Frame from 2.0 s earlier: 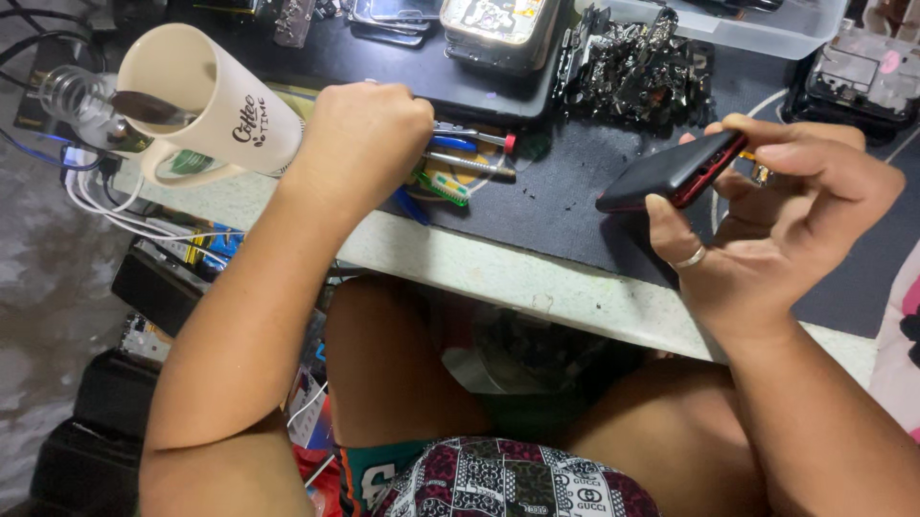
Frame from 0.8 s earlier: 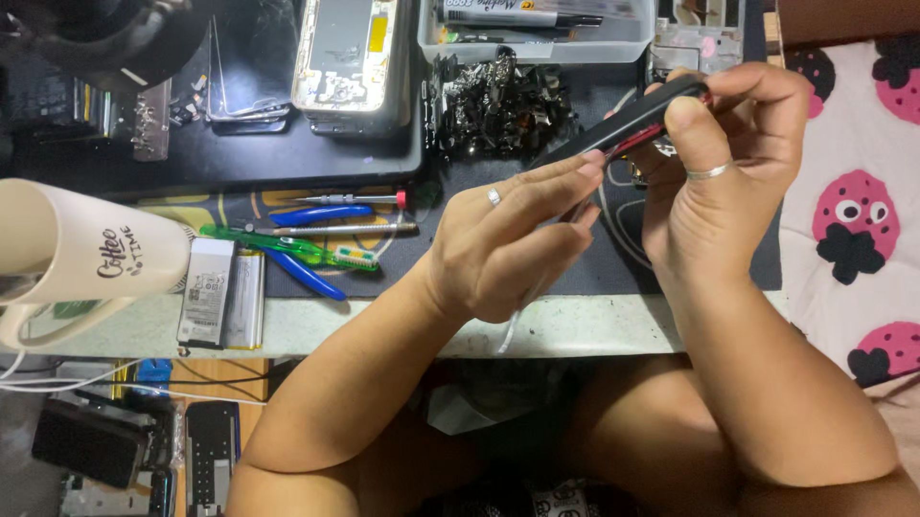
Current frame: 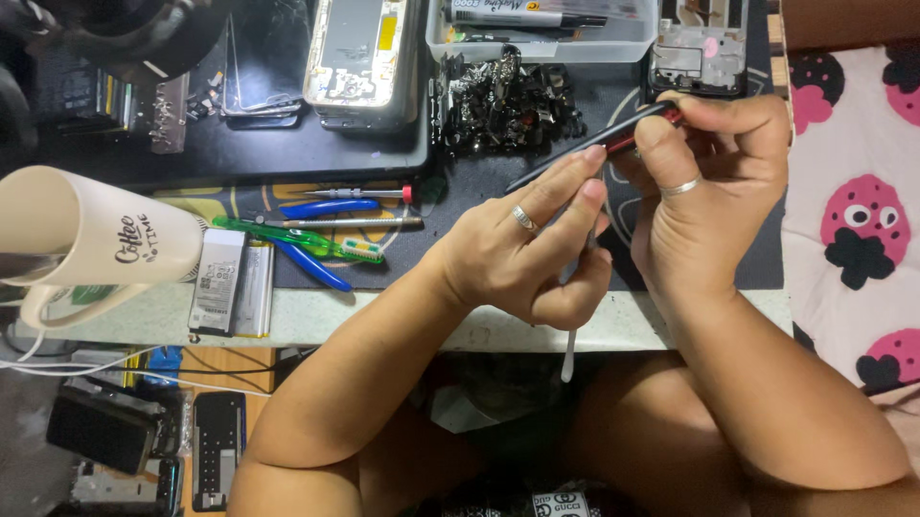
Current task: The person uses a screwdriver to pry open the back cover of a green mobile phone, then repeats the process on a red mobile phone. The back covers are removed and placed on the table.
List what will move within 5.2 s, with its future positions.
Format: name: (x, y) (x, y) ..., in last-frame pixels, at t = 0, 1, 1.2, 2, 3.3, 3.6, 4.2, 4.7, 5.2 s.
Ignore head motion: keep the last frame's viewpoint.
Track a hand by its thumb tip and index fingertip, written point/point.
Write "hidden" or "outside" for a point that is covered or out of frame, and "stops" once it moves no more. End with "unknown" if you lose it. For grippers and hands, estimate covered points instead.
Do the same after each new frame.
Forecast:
red keypad mobile phone: (621, 141) (632, 140) (643, 139) (657, 156) (693, 150) (691, 153) (673, 171) (665, 169) (662, 123)
black phone back cover: (597, 139) hidden hidden (639, 132) (688, 133) (687, 135) (671, 152) (654, 154) (634, 109)
flat metal pry tool: (578, 294) (515, 270) (507, 273) (536, 205) (528, 271) (533, 316) hidden hidden (537, 157)
left hand: (577, 208)/(574, 241) (577, 191)/(559, 205) (571, 188)/(557, 206) (582, 184)/(550, 183) (599, 223)/(570, 233) (598, 247)/(577, 261) (579, 188)/(548, 179) (546, 154)/(546, 130) (622, 206)/(584, 141)
right hand: (652, 121)/(703, 118) (605, 130)/(658, 64) (608, 116)/(665, 88) (619, 128)/(665, 102) (722, 110)/(760, 93) (723, 116)/(767, 99) (703, 138)/(763, 107) (706, 134)/(738, 39) (665, 155)/(667, 71)

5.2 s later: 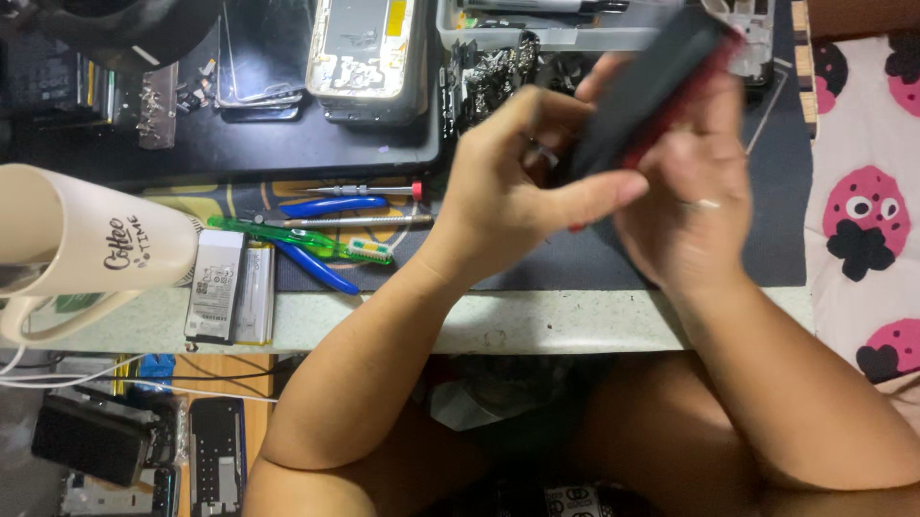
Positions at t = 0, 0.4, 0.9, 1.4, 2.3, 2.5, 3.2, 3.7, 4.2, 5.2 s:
red keypad mobile phone: (673, 115) (662, 117) (663, 119) (661, 140) (659, 144) (674, 134) (654, 162) (571, 160) (565, 177) (632, 122)
black phone back cover: (644, 101) (638, 95) (641, 98) (655, 83) (649, 85) (676, 74) (612, 152) (537, 170) (567, 134) (537, 200)
flat metal pry tool: (543, 151) (529, 90) (545, 85) (422, 227) (489, 248) (451, 277) (590, 272) (554, 171) (520, 79) (521, 94)
left hand: (633, 200)/(591, 134) (620, 192)/(572, 133) (616, 182)/(585, 135) (429, 236)/(510, 150) (596, 179)/(581, 172) (561, 189)/(555, 183) (601, 277)/(651, 172) (567, 218)/(525, 132) (593, 139)/(558, 126) (544, 132)/(554, 119)
right hand: (678, 148)/(676, 62) (643, 146)/(645, 77) (645, 134)/(649, 50) (734, 50)/(641, 76) (734, 62)/(642, 79) (760, 54)/(665, 69) (662, 102)/(584, 105) (587, 169)/(580, 160) (565, 177)/(599, 84) (694, 81)/(638, 55)

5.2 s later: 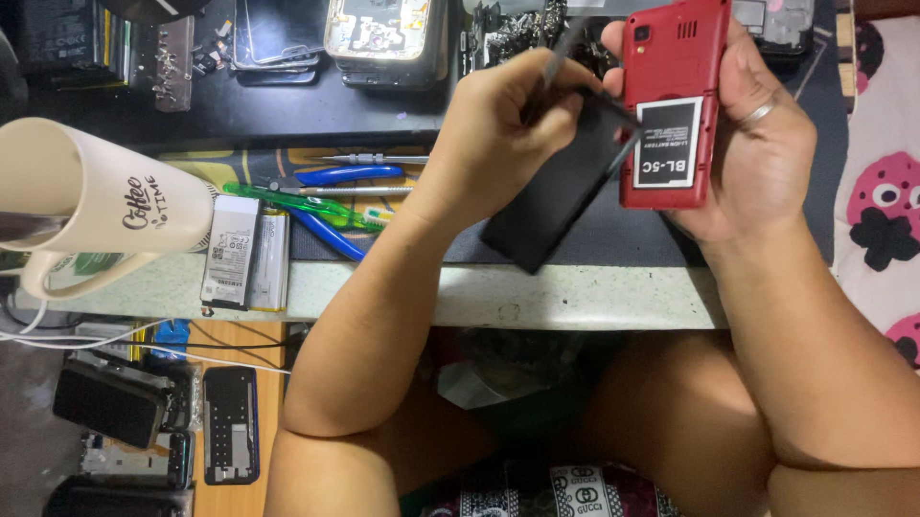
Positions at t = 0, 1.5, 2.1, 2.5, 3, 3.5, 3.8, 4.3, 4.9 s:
red keypad mobile phone: (673, 103) (654, 103) (649, 106) (638, 109) (641, 117) (638, 118) (640, 121) (649, 113) (763, 86)
black phone back cover: (561, 184) hidden (508, 196) (508, 196) (508, 196) (508, 196) (508, 196) (508, 196) (515, 209)
BL-5C phone battery: (667, 144) (627, 165) (327, 173) (203, 242) (214, 241) stops
flat metal pry tool: (553, 69) (662, 142) (375, 174) (219, 191) (345, 337) (412, 414) (400, 400) (375, 385) (510, 230)
left hand: (575, 111)/(587, 98) (643, 192)/(624, 113) (332, 148)/(344, 125) (187, 248)/(207, 199) (265, 304)/(275, 279) (383, 434)/(385, 421) (359, 414)/(357, 393) (352, 400)/(357, 369) (507, 263)/(475, 234)
right hand: (747, 59)/(685, 30) (719, 86)/(678, 40) (740, 50)/(647, 41) (724, 71)/(635, 65) (736, 56)/(637, 58) (727, 54)/(628, 62) (733, 53)/(631, 61) (737, 46)/(639, 58) (871, 31)/(786, 35)

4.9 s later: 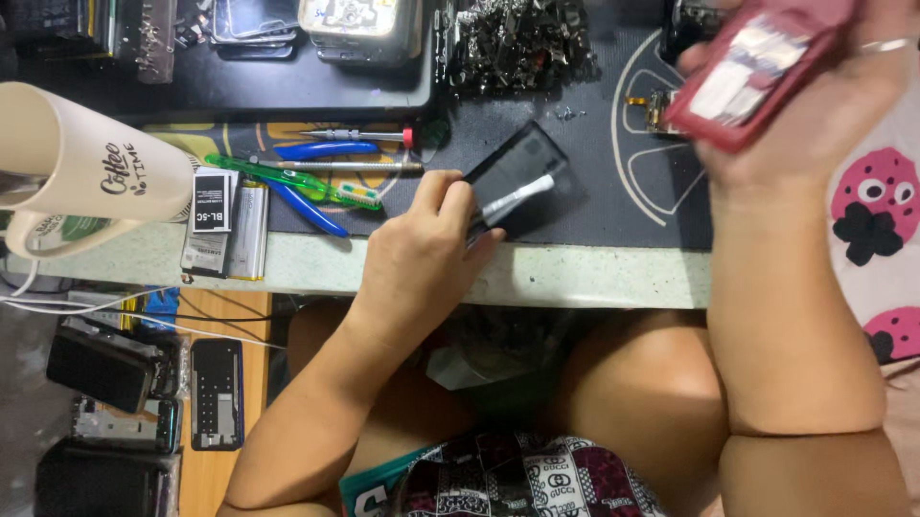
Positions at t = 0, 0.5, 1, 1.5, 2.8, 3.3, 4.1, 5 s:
red keypad mobile phone: (769, 60) (791, 68) (896, 75) (699, 85) (498, 240) stops
black phone back cover: (510, 182) (510, 271) (609, 162) (638, 192) stops
flat metal pry tool: (503, 203) (489, 274) (616, 165) hidden (478, 131) (489, 145) (508, 50) (434, 41)
left hand: (500, 236)/(467, 204) (476, 302)/(469, 269) (568, 209)/(564, 172) (544, 99)/(503, 98) (441, 169)/(433, 156) (440, 147)/(443, 150) (482, 83)/(459, 77) (477, 6)/(467, 12)
right hand: (885, 2)/(796, 6) (877, 8)/(836, 15) outside (743, 50)/outside (547, 193)/(548, 169) (527, 194)/(531, 184) (495, 173)/(508, 168) (524, 134)/(538, 116)

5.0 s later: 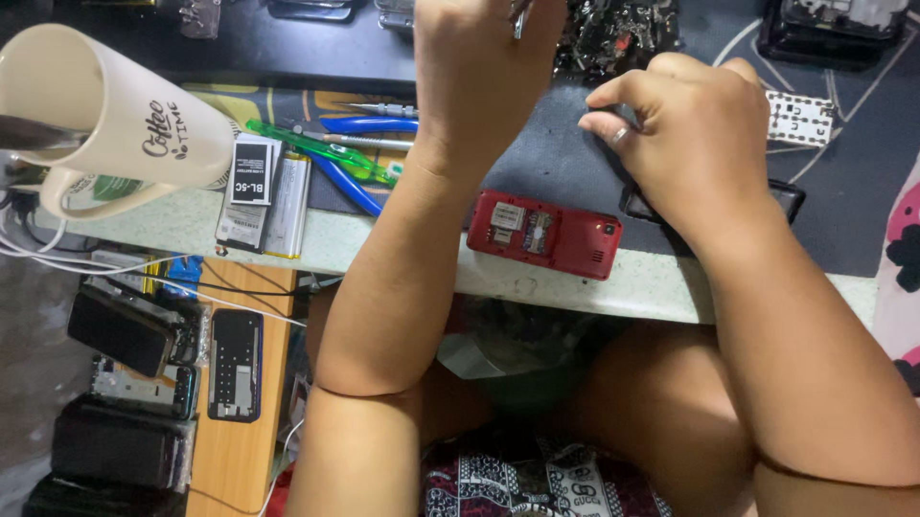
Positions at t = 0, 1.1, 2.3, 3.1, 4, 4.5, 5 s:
red keypad mobile phone: (543, 234) (543, 234) (522, 235) (540, 205) (561, 203) stops
flat metal pry tool: (520, 14) hidden (367, 161) stops
red-capped precision screwdriver: (388, 109) (388, 109) (443, 133) (453, 96) (458, 158) (483, 129) (485, 122)
left hand: outside (392, 76)/(390, 67) (426, 133)/(424, 135) (450, 68)/(412, 4) (487, 114)/(488, 71) (494, 114)/(507, 61) (500, 107)/(502, 61)
right hand: (582, 124)/(600, 105) (631, 126)/(641, 116) (549, 289)/(540, 212) (563, 254)/(541, 176) (581, 252)/(561, 167) (576, 259)/(559, 175) (571, 265)/(559, 181)

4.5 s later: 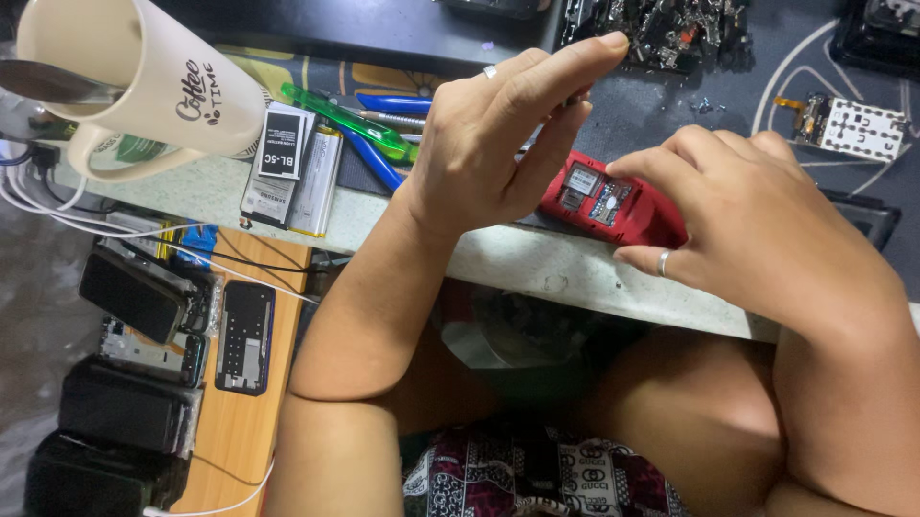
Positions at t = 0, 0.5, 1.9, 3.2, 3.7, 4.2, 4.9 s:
red-capped precision screwdriver: (553, 115) (556, 109) (598, 94) (610, 105) (597, 91) (598, 112) (617, 122)
left hand: (567, 100)/(600, 44) (574, 94)/(593, 43) (601, 113)/(619, 37) (592, 123)/(645, 52) (605, 108)/(619, 31) (607, 132)/(632, 64) (591, 150)/(651, 79)
right hand: (623, 260)/(616, 171) (617, 266)/(615, 178) (625, 260)/(599, 167) (620, 260)/(599, 173) (621, 259)/(594, 170) (621, 263)/(604, 183) (628, 263)/(631, 190)

